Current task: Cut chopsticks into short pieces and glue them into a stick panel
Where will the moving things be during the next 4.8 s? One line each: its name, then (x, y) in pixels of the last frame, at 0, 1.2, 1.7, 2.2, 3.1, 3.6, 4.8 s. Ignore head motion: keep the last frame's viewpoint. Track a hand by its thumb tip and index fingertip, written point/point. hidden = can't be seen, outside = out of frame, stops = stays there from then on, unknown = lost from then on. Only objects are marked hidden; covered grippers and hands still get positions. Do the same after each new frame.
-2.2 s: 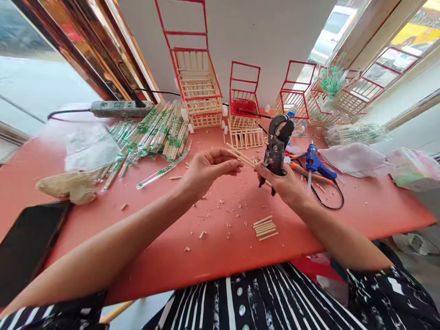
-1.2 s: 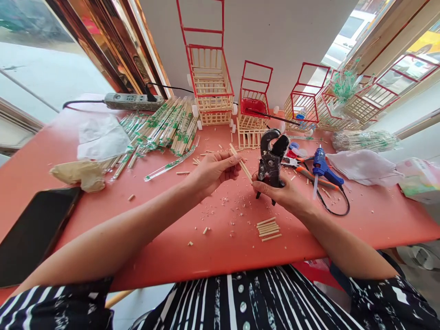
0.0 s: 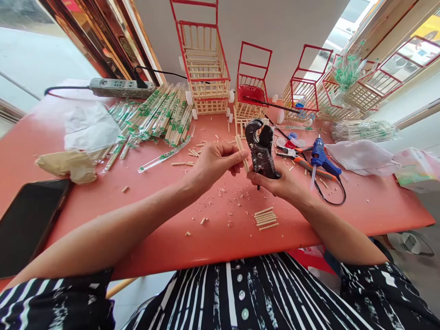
black cutting pliers: (261, 154) (265, 154) (264, 152) (268, 147) (264, 154) (263, 154) (273, 148)
short chopstick piece: (243, 154) (240, 157) (237, 157) (236, 139) (232, 141) (230, 141) (237, 145)
short chopstick piece: (241, 156) (238, 159) (236, 161) (238, 147) (237, 152) (234, 155) (236, 157)
left hand: (260, 152)/(243, 166) (247, 159)/(245, 165) (249, 156)/(246, 161) (243, 144)/(230, 152) (251, 148)/(251, 148) (247, 149)/(247, 153) (251, 148)/(251, 159)
right hand: (245, 176)/(253, 179) (265, 159)/(263, 175) (261, 158)/(266, 175) (264, 152)/(270, 171) (258, 161)/(271, 170) (257, 159)/(270, 175) (265, 151)/(263, 167)

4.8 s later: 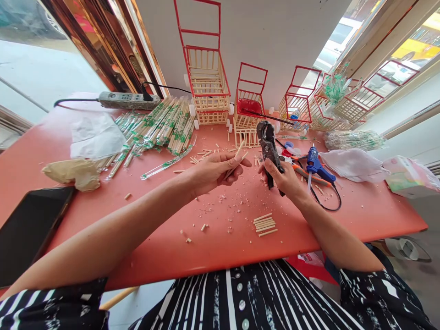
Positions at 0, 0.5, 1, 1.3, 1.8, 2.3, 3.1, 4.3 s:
black cutting pliers: (270, 156) (270, 153) (271, 153) (270, 153) (264, 156) (284, 147) (277, 150) (265, 165)
short chopstick piece: (236, 154) (238, 159) (234, 156) (233, 161) (248, 178) (260, 178) (255, 180) (241, 166)
short chopstick piece: (236, 165) (240, 165) (236, 162) (235, 162) (251, 178) (263, 179) (257, 181) (242, 168)
left hand: (250, 156)/(250, 166) (249, 169)/(245, 169) (239, 165)/(236, 168) (237, 169)/(234, 171) (257, 196)/(250, 193) (256, 200)/(253, 198) (264, 177)/(254, 180) (250, 170)/(243, 175)
right hand: (263, 159)/(261, 174) (255, 165)/(261, 174) (259, 163)/(258, 173) (258, 164)/(257, 172) (247, 175)/(255, 179) (261, 161)/(266, 168) (256, 164)/(262, 173) (268, 167)/(260, 181)

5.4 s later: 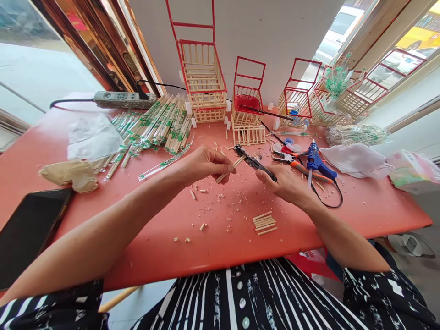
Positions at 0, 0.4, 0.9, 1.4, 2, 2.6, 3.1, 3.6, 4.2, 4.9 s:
black cutting pliers: (258, 166) (256, 166) (259, 158) (268, 153) (262, 155) (259, 159) (263, 165) (262, 170) (266, 172) (387, 150)
short chopstick piece: (232, 170) (229, 170) (230, 168) (231, 161) (225, 168) (230, 167) (229, 166) hidden hidden hidden
left hand: (236, 171)/(235, 175) (235, 170)/(232, 175) (237, 169)/(233, 171) (239, 165)/(230, 167) (227, 167)/(220, 173) stops
right hand: (253, 170)/(268, 183) (251, 170)/(268, 181) (256, 163)/(271, 179) (269, 156)/(271, 180) (264, 160)/(267, 183) (262, 162)/(264, 186) (263, 163)/(264, 185) (261, 165)/(262, 185) (270, 163)/(260, 183) (372, 164)/(373, 169)

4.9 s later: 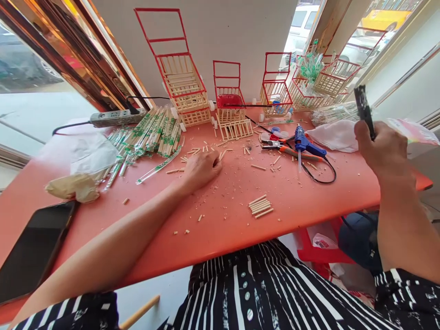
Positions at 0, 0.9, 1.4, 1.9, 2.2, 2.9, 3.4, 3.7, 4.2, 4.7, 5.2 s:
black cutting pliers: (366, 116) (359, 142) (353, 162) stops
short chopstick piece: (219, 158) (220, 157) (231, 154) (240, 161) (244, 170) (251, 153) (250, 143) (248, 146) (242, 153) (241, 157) (243, 153)
clear and green chopstick wrapper: hidden hidden hidden hidden hidden hidden hidden hidden hidden (156, 143) (103, 82)
long bamboo chopstick: hidden hidden hidden hidden hidden hidden hidden hidden hidden (156, 143) (104, 80)
long bamboo chopstick: hidden hidden hidden hidden hidden hidden hidden hidden hidden (154, 143) (102, 80)
left hand: (218, 162)/(216, 167) (219, 161)/(216, 167) (237, 156)/(234, 164) (238, 157)/(232, 156) (237, 156)/(230, 159) (212, 124)/(207, 137) unknown

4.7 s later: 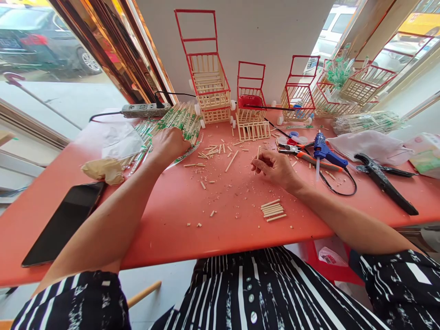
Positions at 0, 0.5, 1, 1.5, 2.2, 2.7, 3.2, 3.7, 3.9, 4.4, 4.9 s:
short chopstick piece: (258, 159) (261, 155) hidden hidden hidden hidden hidden hidden hidden (301, 135) (292, 141)
clear and green chopstick wrapper: (177, 138) (142, 78) (271, 76) (284, 148) (267, 156) (261, 144) (133, 88) (173, 155) stops
long bamboo chopstick: (177, 138) (142, 76) (272, 74) (287, 147) (282, 138) (298, 131) (284, 144) (274, 155) (271, 157) (262, 164) (261, 164)
long bamboo chopstick: (176, 138) (141, 76) (273, 73) (289, 145) (284, 137) (299, 129) (284, 144) (275, 153) (273, 156) (263, 163) (261, 161)
left hand: (185, 147)/(183, 145) (142, 108)/(137, 111) (241, 138)/(234, 145) (258, 176)/(252, 186) (259, 171)/(255, 180) (241, 156)/(237, 163) (113, 116)/(109, 108) (134, 103)/(130, 92) (210, 131)/(211, 132) (260, 184)/(251, 188) (258, 183)/(252, 190)
right hand: (248, 160)/(254, 168) (255, 157)/(257, 161) (312, 114)/(281, 119) (312, 121)/(282, 145) (267, 144)/(253, 159) (336, 103)/(307, 127) (323, 99)/(307, 129) (297, 112)/(288, 140) (297, 113)/(285, 143) (278, 126)/(276, 144) (268, 135)/(268, 150)

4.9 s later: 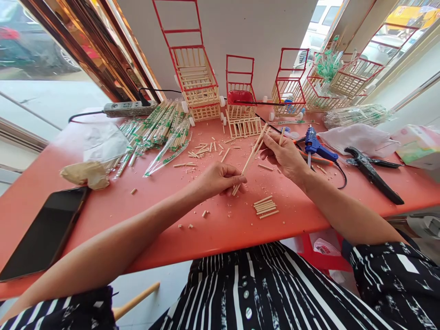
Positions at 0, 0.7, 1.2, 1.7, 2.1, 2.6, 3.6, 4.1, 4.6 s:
short chopstick piece: (282, 137) (276, 139) (252, 148) (248, 148) (238, 134) (239, 140) (240, 145) stops
long bamboo chopstick: (252, 160) (259, 157) (261, 178) (256, 183) (249, 154) stops
long bamboo chopstick: (250, 158) (191, 140) (195, 144) stops
left hand: (249, 180)/(245, 187) (192, 141)/(185, 144) (254, 153)/(252, 147) (264, 153)/(249, 157) (241, 125)/(232, 129) (233, 124)/(233, 130) (236, 135)/(232, 139) (237, 140)/(232, 142) (231, 136)/(231, 141)
right hand: (257, 131)/(259, 146) (256, 133)/(263, 143) (246, 154)/(252, 163) (240, 159)/(240, 172) (245, 152)/(245, 169) (246, 151)/(250, 169) (247, 152)/(252, 168) (248, 153)/(254, 168) (249, 154)/(255, 168)

